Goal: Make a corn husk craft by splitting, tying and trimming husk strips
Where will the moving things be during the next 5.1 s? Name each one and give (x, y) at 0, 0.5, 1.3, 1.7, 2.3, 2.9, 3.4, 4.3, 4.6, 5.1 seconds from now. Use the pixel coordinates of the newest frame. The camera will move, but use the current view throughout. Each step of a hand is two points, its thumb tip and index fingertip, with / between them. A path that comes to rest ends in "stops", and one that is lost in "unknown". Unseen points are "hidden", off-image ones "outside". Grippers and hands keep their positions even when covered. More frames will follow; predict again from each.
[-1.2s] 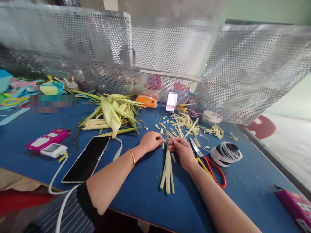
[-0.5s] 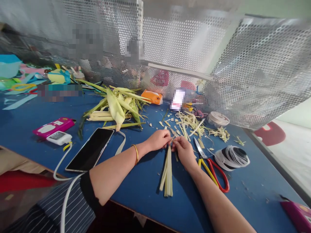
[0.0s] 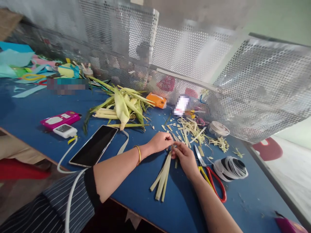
tied bundle of corn husk strips: (165, 171) (169, 162) (157, 142) (159, 138) (158, 138) (162, 130) (164, 131) (157, 135) (151, 129) (147, 125)
scissors with red and yellow handles: (208, 172) (208, 172) (208, 172) (204, 168) (202, 172) (182, 172) (182, 166) (199, 173) (174, 179) (177, 147)
left hand: (173, 142)/(171, 145) (185, 144)/(178, 147) (174, 133)/(166, 137) (173, 132)/(167, 136) (171, 131)/(166, 136) (168, 128)/(168, 134) (168, 131)/(163, 137) (174, 135)/(172, 122) (166, 120)/(164, 120) (159, 113)/(157, 115)
right hand: (173, 147)/(171, 144) (183, 142)/(181, 143) (179, 152)/(179, 149) (213, 182)/(208, 175) (202, 180)/(193, 164) (194, 163)/(172, 160) (188, 155)/(174, 158) (191, 167)/(192, 158) (179, 182)/(171, 167) (173, 146)/(171, 141)

